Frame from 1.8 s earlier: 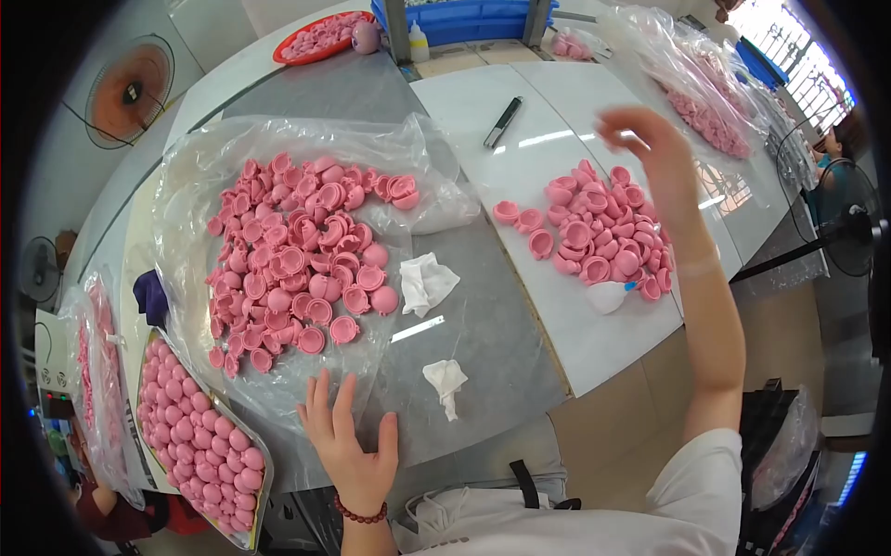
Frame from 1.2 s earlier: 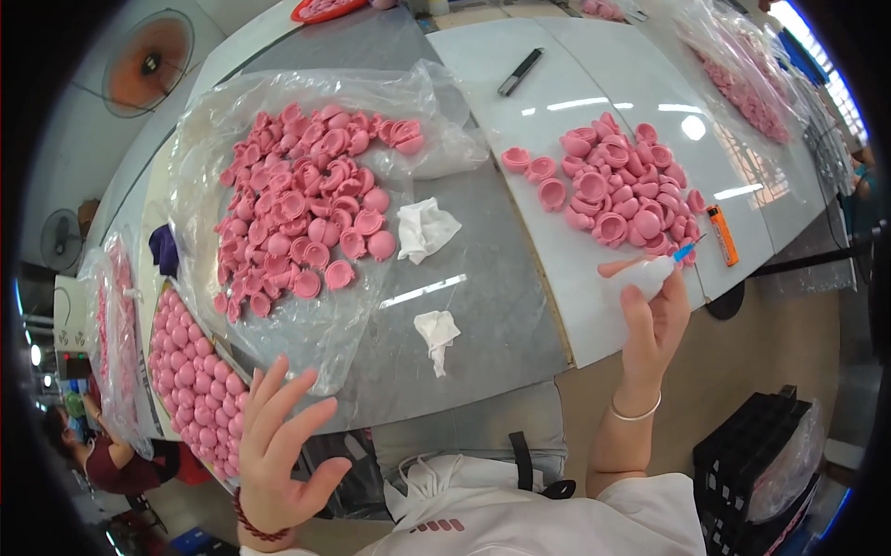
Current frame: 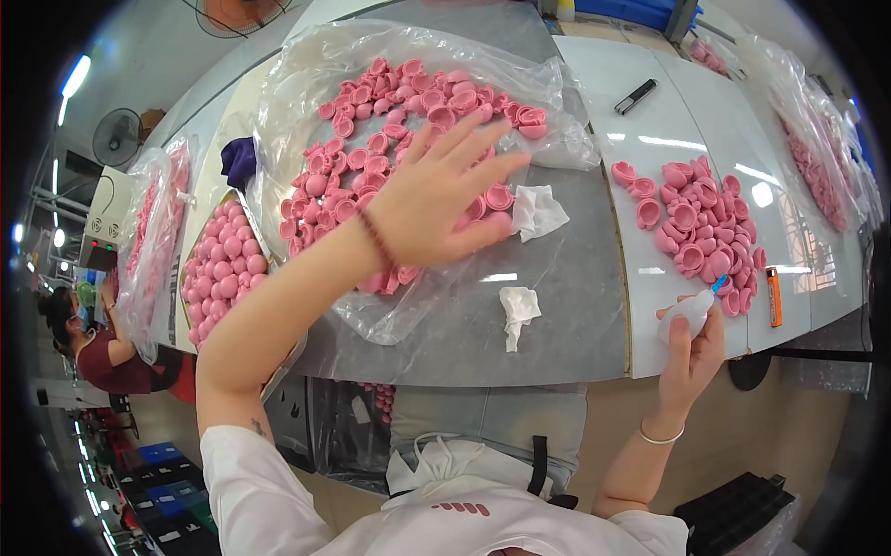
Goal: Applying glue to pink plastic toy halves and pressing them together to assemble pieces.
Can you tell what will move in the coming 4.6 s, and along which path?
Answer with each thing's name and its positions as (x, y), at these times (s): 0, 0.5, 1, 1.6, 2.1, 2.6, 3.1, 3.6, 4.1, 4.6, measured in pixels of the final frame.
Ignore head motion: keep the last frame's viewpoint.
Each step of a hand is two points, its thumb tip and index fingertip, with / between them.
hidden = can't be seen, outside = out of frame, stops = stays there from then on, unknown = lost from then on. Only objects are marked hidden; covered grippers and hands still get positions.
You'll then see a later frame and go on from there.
white glue bottle with blue nozzle: (689, 311) (694, 313) (691, 322) (689, 324) (690, 326) (693, 327) (677, 342) (539, 387) (554, 433) (532, 440)
large heap of pink toy halves: (394, 174) (397, 187) (397, 197) (390, 209) (393, 218) (391, 232) (389, 221) stops
pink toy half shell: hidden hidden hidden hidden hidden hidden (369, 422) (493, 378) (487, 392) (492, 391)
left hand: (504, 217)/(519, 159) (533, 139)/(532, 115) (398, 169)/(402, 146) (380, 108)/(389, 99) (425, 86)/(428, 80) (418, 162)/(426, 150) (377, 421)/(364, 400) (495, 406)/(511, 345) (482, 435)/(486, 368) (485, 425)/(484, 364)
right hand: (683, 315)/(687, 297) (688, 315)/(691, 300) (683, 325)/(688, 308) (684, 326)/(687, 310) (684, 328)/(688, 314) (684, 332)/(690, 315) (682, 349)/(674, 321) (529, 406)/(538, 362) (556, 511)/(562, 405) (534, 515)/(542, 413)

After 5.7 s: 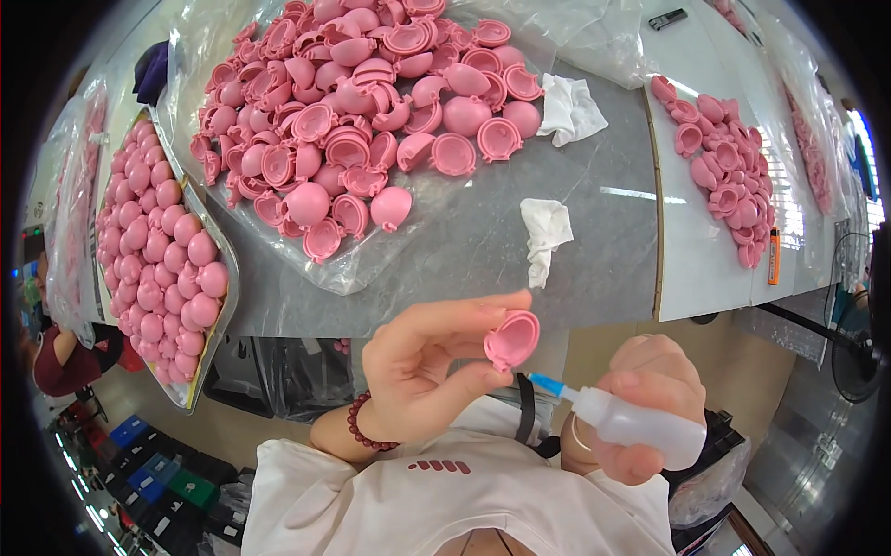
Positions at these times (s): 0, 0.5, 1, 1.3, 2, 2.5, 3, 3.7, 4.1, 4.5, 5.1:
white glue bottle with blue nozzle: (636, 425) (639, 133) (639, 135) (639, 135) (639, 135) (639, 135) (639, 135) (662, 266) (641, 267) (640, 273) (686, 405)
pink toy half shell: (511, 339) (501, 362) (486, 391) (503, 352) (548, 350) (547, 353) (518, 378) (385, 346) hidden hidden hidden
pink toy half shell: hidden hidden hidden (617, 274) (566, 352) (549, 364) (521, 385) (390, 351) hidden hidden hidden
pink toy half shell: hidden hidden hidden hidden hidden hidden hidden hidden hidden (290, 212) (538, 331)
left hand: (505, 382)/(490, 307) (472, 390)/(493, 301) (454, 425)/(468, 331) (487, 393)/(480, 303) (534, 369)/(550, 321) (548, 401)/(556, 325) (521, 431)/(524, 353) (407, 378)/(379, 329) (284, 243)/(259, 219) (277, 221)/(270, 194) (521, 371)/(523, 318)
right hand: (628, 489)/(628, 373) (652, 163)/(671, 122) (711, 98)/(718, 66) (630, 299)/(634, 258) (555, 363)/(575, 319) (550, 379)/(582, 348) (639, 183)/(692, 133) (667, 279)/(668, 234) (648, 278)/(645, 233) (645, 289)/(643, 239) (684, 476)/(694, 367)

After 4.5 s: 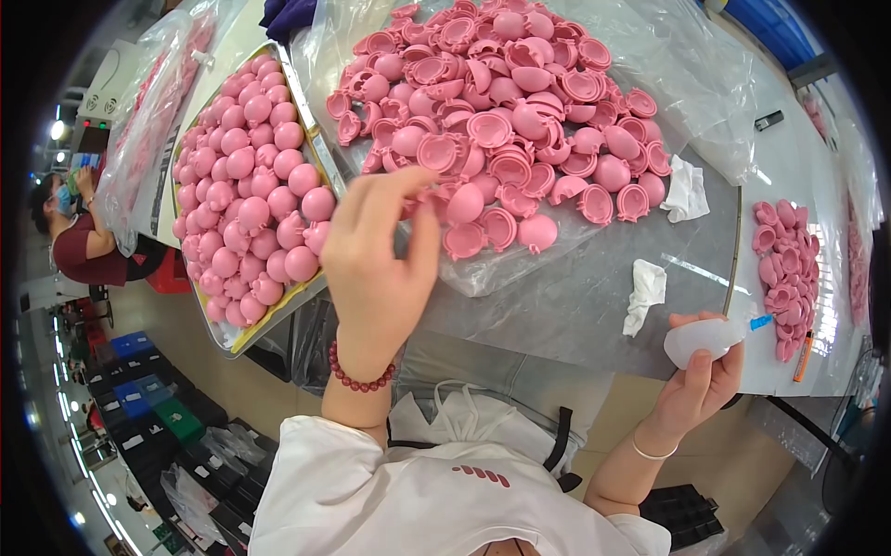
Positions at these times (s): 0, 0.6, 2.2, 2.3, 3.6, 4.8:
white glue bottle with blue nozzle: (704, 339) (728, 439) (743, 421) (758, 405) (710, 262) (710, 262)
pink toy half shell: (434, 203) (623, 367) (612, 366) (611, 361) (624, 394) (634, 399)
pink toy half shell: hidden hidden hidden hidden (685, 339) (647, 403)
left hand: (416, 207)/(422, 180) (603, 397)/(615, 354) (594, 384)/(617, 354) (591, 383)/(614, 357) (595, 374)/(644, 342) (618, 423)/(643, 375)
right hand: (704, 353)/(709, 313) (709, 503)/(735, 415) (722, 480)/(751, 375) (742, 437)/(765, 356) (696, 342)/(711, 320) (619, 404)/(661, 387)

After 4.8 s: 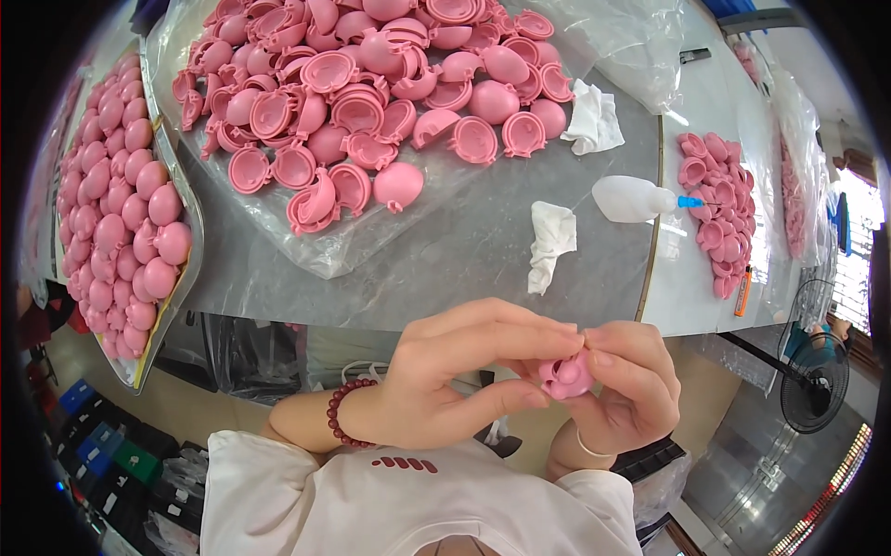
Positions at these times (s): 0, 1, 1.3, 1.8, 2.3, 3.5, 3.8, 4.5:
white glue bottle with blue nozzle: (632, 199) (634, 195) (661, 266) (659, 276) (646, 274) (669, 443) (637, 450) (653, 431)
pink toy half shell: (555, 374) (512, 393) (504, 374) (296, 294) hidden hidden hidden hidden
pink toy half shell: (572, 375) (515, 399) (505, 374) (300, 299) hidden hidden hidden hidden
pink toy half shell: (249, 170) (249, 170) (249, 170) (249, 170) (249, 162) (520, 348) (517, 352) (514, 361)
left hand: (540, 403)/(562, 344) (520, 453)/(541, 361) (457, 399)/(526, 343) (307, 329)/(277, 262) (260, 192)/(238, 172) (505, 389)/(505, 311) (503, 400)/(503, 323) (500, 410)/(505, 331)
right hand: (539, 377)/(587, 356) (612, 215)/(650, 179) (657, 276)/(661, 235) (651, 280)/(653, 238) (640, 280)/(641, 238) (625, 512)/(660, 393) (598, 527)/(613, 392) (632, 503)/(636, 364)

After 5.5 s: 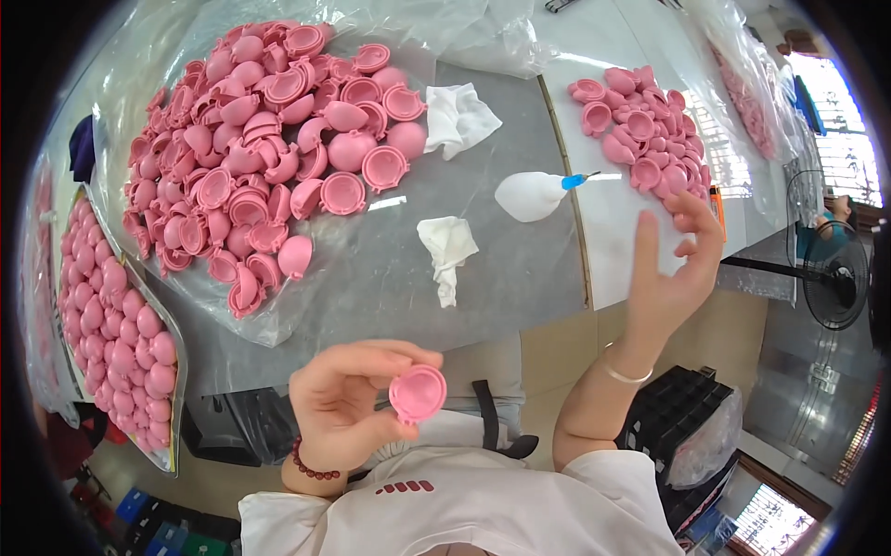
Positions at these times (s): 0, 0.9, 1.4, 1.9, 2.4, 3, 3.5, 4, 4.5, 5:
white glue bottle with blue nozzle: (532, 195) (532, 195) (532, 195) (532, 195) (532, 195) (594, 245) (558, 256) (546, 263) (551, 264) (569, 272)
pink toy half shell: (418, 393) (430, 400) (431, 378) (464, 380) (446, 369) (364, 389) (298, 385) hidden hidden hidden
pink toy half shell: hidden (623, 246) (627, 245) (484, 376) (453, 379) (367, 389) (304, 387) hidden hidden hidden
left hand: (418, 438)/(399, 364) (430, 449)/(418, 373) (437, 422)/(414, 347) (468, 407)/(453, 360) (470, 421)/(443, 344) (335, 441)/(395, 328) (298, 393)/(268, 353) (240, 302)/(221, 279) (207, 277)/(205, 262) (265, 277)/(244, 272)
right hand: (636, 215)/(672, 189) (634, 255)/(635, 225) (636, 268)/(637, 227) (472, 390)/(483, 345) (541, 343)/(576, 312) (585, 245)/(594, 200) (561, 264)/(552, 220) (540, 274)/(537, 228) (546, 275)/(544, 226) (571, 294)/(560, 238)

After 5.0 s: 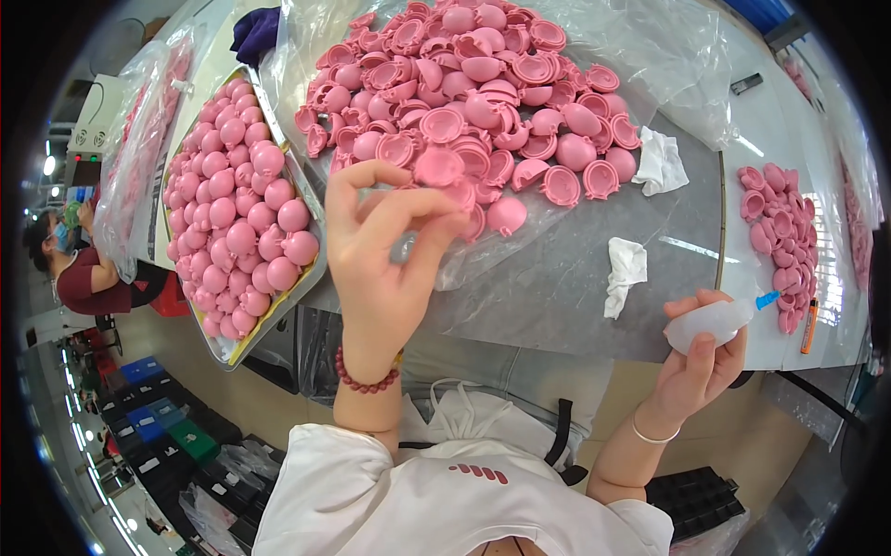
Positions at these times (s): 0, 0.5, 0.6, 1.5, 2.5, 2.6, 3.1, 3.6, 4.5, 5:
white glue bottle with blue nozzle: (707, 324) (647, 371) (650, 371) (667, 439) (679, 435) (736, 378) (701, 242) stops
pink toy half shell: (457, 199) (573, 357) (571, 362) (581, 352) (571, 342) (577, 346) (567, 370) (584, 378) (588, 375) (600, 376)
pink toy half shell: hidden hidden hidden hidden hidden hidden hidden hidden (745, 310) (615, 384)
left hand: (457, 225)/(443, 212) (571, 389)/(568, 349) (570, 409)/(576, 350) (567, 389)/(574, 316) (555, 376)/(551, 310) (560, 374)/(561, 302) (547, 404)/(564, 332) (561, 410)/(578, 344) (574, 410)/(572, 334) (581, 402)/(602, 353)
right hand: (709, 340)/(706, 294) (648, 406)/(633, 343) (657, 406)/(649, 334) (649, 511)/(658, 401) (672, 475)/(685, 379) (729, 392)/(744, 330) (767, 293)/(791, 285) (762, 293)/(782, 285) (745, 323)/(756, 300) (610, 392)/(632, 363)

